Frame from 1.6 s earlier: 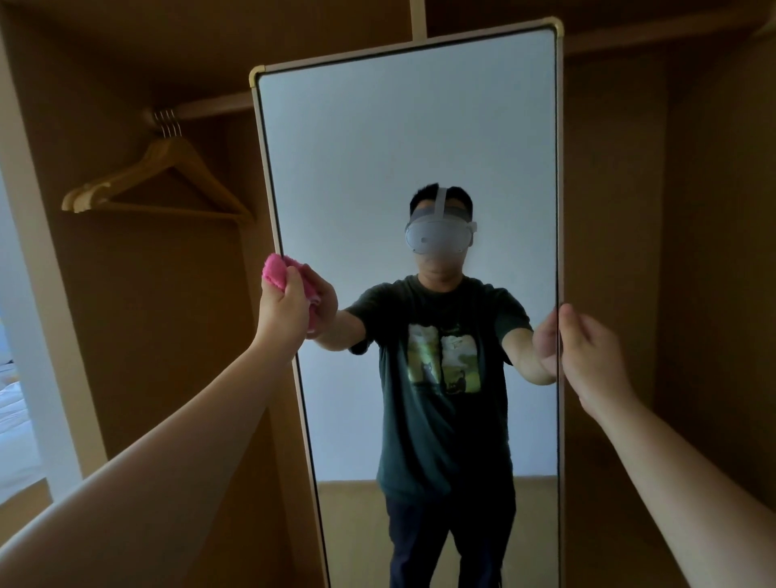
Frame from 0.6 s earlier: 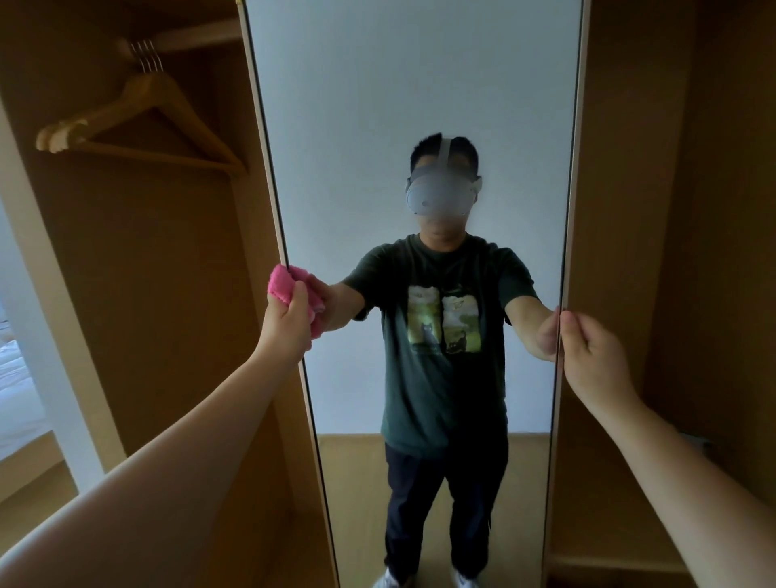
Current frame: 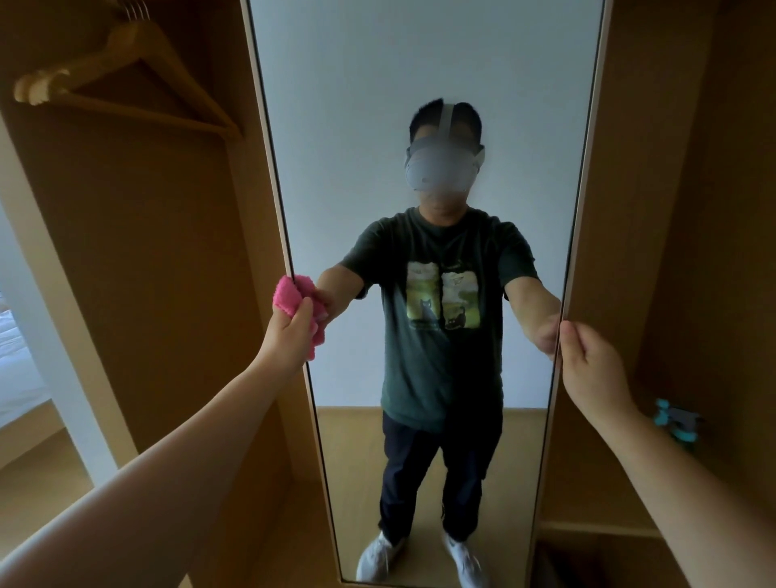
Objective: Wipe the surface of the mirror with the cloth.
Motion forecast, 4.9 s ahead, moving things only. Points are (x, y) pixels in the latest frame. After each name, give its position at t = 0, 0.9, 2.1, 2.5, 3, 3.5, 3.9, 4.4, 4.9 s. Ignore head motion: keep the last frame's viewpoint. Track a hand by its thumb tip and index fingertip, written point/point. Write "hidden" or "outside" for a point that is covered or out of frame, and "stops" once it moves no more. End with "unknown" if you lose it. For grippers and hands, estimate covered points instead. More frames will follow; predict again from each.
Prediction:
pink cloth: (289, 298) (299, 350) (312, 406) (314, 427) (318, 456) (321, 478) (323, 492) (326, 514) (329, 543)
left hand: (306, 299)/(320, 301) (307, 383)/(320, 370) (318, 437)/(328, 427) (321, 457)/(332, 451) (322, 485)/(328, 466) (324, 507)/(327, 484) (328, 515)/(332, 489) (331, 535)/(337, 507) (334, 564)/(342, 531)
right hand: (565, 326)/(548, 339) (561, 364)/(544, 373) (554, 432)/(546, 436) (552, 460)/(546, 456) (547, 492)/(544, 487) (547, 515)/(544, 506) (550, 537)/(542, 529) (543, 562)/(536, 553) outside/(538, 572)

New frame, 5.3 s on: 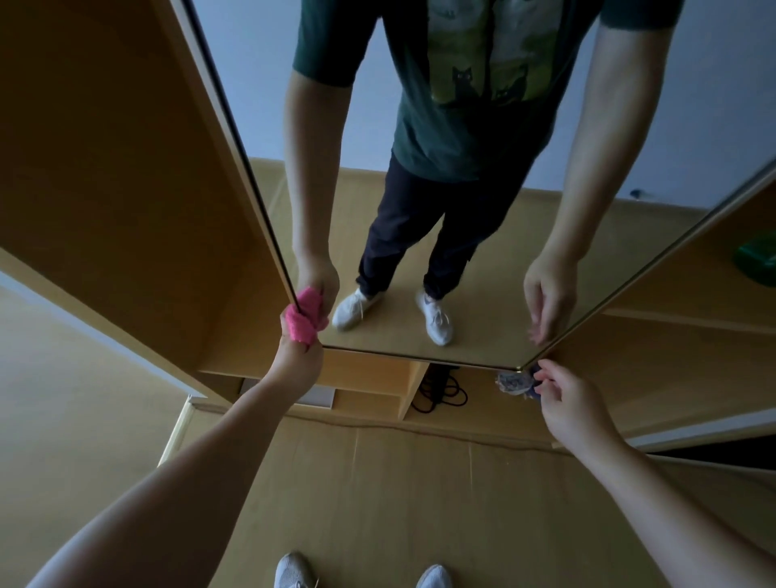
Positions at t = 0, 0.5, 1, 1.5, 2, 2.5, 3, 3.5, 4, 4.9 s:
pink cloth: (299, 325) (293, 365) (334, 422) (345, 414) (328, 377) (380, 385) (431, 393) (486, 392) (513, 409) (354, 152)
left hand: (305, 347)/(313, 316) (302, 387)/(304, 349) (314, 436)/(340, 407) (268, 353)/(268, 317) (283, 306)/(297, 294) (287, 377)/(302, 355) (336, 407)/(355, 391) (370, 414)/(389, 399) (401, 403)/(422, 388) (376, 234)/(442, 42)
right hand: (545, 381)/(537, 361) (503, 402)/(489, 385) (325, 421)/(316, 387) (352, 418)/(348, 410) (333, 386)/(334, 371) (382, 390)/(383, 367) (434, 397)/(432, 375) (485, 396)/(494, 369) (522, 429)/(528, 396) (348, 167)/outside

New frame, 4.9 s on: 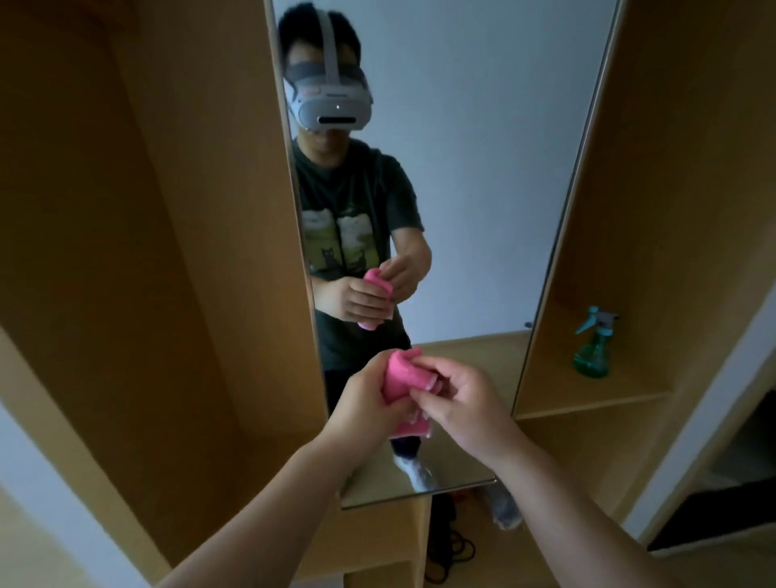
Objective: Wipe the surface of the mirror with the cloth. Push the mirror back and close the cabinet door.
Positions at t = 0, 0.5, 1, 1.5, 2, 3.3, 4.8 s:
pink cloth: (407, 386) (382, 311) (396, 291) (336, 283) (301, 272) (294, 261) (570, 343)
full-length framed mirror: (434, 224) (434, 224) (462, 184) (451, 167) (374, 167) (396, 174) (433, 237)
left hand: (412, 404)/(419, 356) (399, 314)/(395, 285) (414, 289)/(409, 260) (356, 280)/(353, 254) (322, 265)/(311, 248) (310, 259)/(302, 245) (584, 345)/(580, 312)
right hand: (411, 391)/(398, 363) (542, 231)/(542, 212) (563, 200)/(552, 196) (589, 234)/(607, 194) (502, 255)/(526, 215) (391, 236)/(417, 175) (643, 329)/(624, 308)

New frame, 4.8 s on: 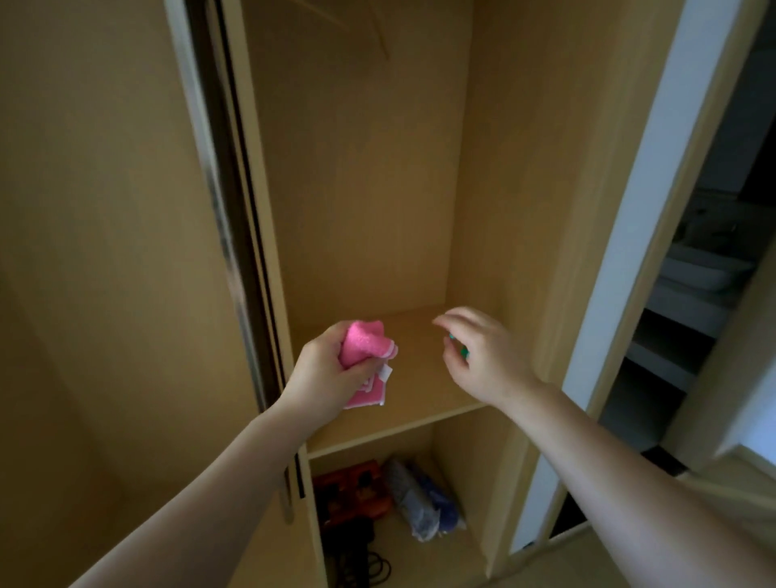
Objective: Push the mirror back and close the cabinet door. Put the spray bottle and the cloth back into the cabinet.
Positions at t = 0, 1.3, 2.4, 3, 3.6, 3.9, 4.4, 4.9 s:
pink cloth: (367, 360) (428, 331) (215, 519) outside outside outside outside outside
green spray bottle: (462, 350) (469, 349) (350, 461) (198, 517) (123, 558) outside outside outside
left hand: (384, 361)/(374, 328) (432, 334)/(427, 317) (237, 510)/(213, 468) outside outside outside outside outside
right hand: (447, 338)/(433, 320) (466, 337)/(475, 330) (338, 436)/(340, 425) (171, 493)/(177, 481) (107, 537)/(111, 529) outside outside outside

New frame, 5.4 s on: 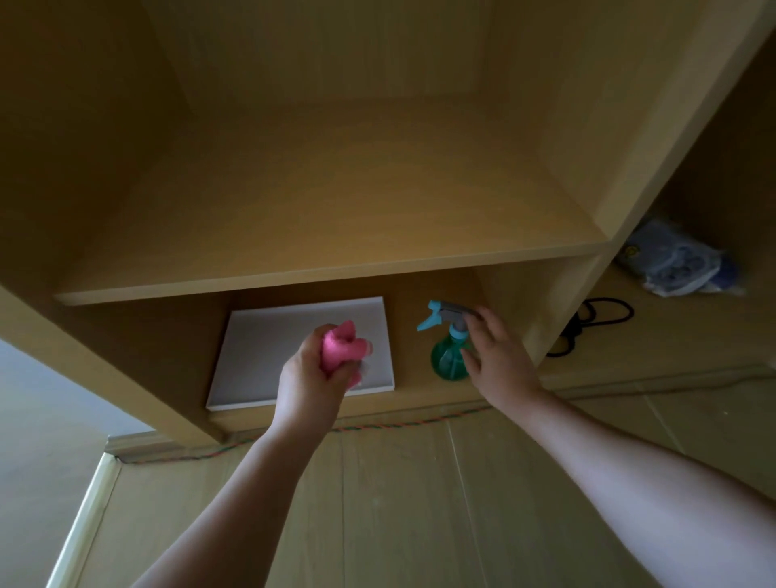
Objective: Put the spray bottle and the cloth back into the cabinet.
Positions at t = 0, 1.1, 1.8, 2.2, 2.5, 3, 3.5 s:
pink cloth: (343, 352) (336, 372) (323, 392) (309, 408) (323, 384) (313, 352) (309, 351)
green spray bottle: (451, 344) (449, 326) stops
left hand: (352, 370)/(351, 331) (350, 398)/(327, 340) (331, 371)/(324, 366) (319, 365)/(306, 371) (303, 389)/(283, 362) (270, 381)/(262, 362) (262, 340)/(265, 335)
right hand: (463, 353)/(464, 316) (359, 362)/(336, 339) (313, 432)/(293, 373) (315, 390)/(312, 394) (335, 360)/(332, 368) (336, 339)/(330, 337) (353, 356)/(344, 324)

